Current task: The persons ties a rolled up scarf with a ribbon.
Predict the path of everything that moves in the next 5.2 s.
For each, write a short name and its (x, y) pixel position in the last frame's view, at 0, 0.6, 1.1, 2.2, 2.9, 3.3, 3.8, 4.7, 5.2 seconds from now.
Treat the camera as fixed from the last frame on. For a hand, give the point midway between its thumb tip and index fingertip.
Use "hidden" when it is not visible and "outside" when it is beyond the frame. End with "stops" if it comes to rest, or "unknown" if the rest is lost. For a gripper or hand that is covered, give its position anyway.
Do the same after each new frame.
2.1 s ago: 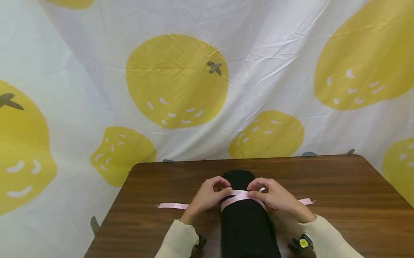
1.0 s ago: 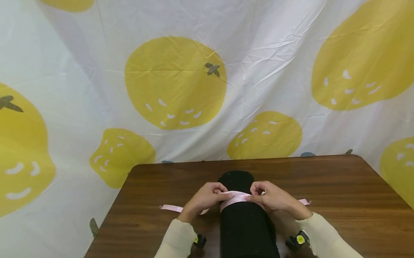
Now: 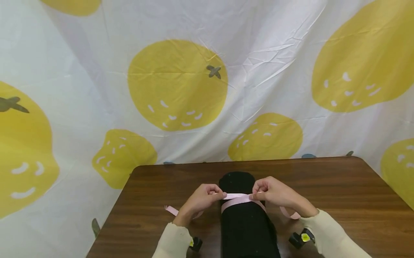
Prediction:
left hand: (226, 192) (222, 196) (220, 199) (219, 202) (220, 203) (221, 202) (221, 200) (219, 191) (219, 182)
right hand: (252, 194) (257, 194) (263, 198) (269, 202) (267, 203) (265, 202) (265, 198) (265, 193) (266, 185)

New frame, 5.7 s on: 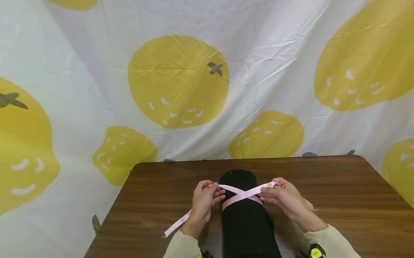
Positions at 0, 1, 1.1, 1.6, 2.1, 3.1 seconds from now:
left hand: (218, 180) (223, 180) (222, 180) (219, 178) (224, 176) (238, 175)
right hand: (265, 182) (264, 179) (264, 178) (263, 176) (254, 176) (240, 184)

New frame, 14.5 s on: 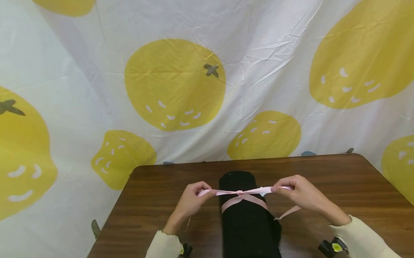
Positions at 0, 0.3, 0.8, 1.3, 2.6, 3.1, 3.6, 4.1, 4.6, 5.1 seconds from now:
left hand: (216, 189) (215, 190) (212, 192) (212, 194) (213, 205) (212, 203) (209, 201) (205, 201) (199, 204) (194, 206)
right hand: (271, 187) (274, 188) (277, 188) (279, 190) (277, 204) (278, 203) (283, 200) (292, 198) (302, 196) (308, 195)

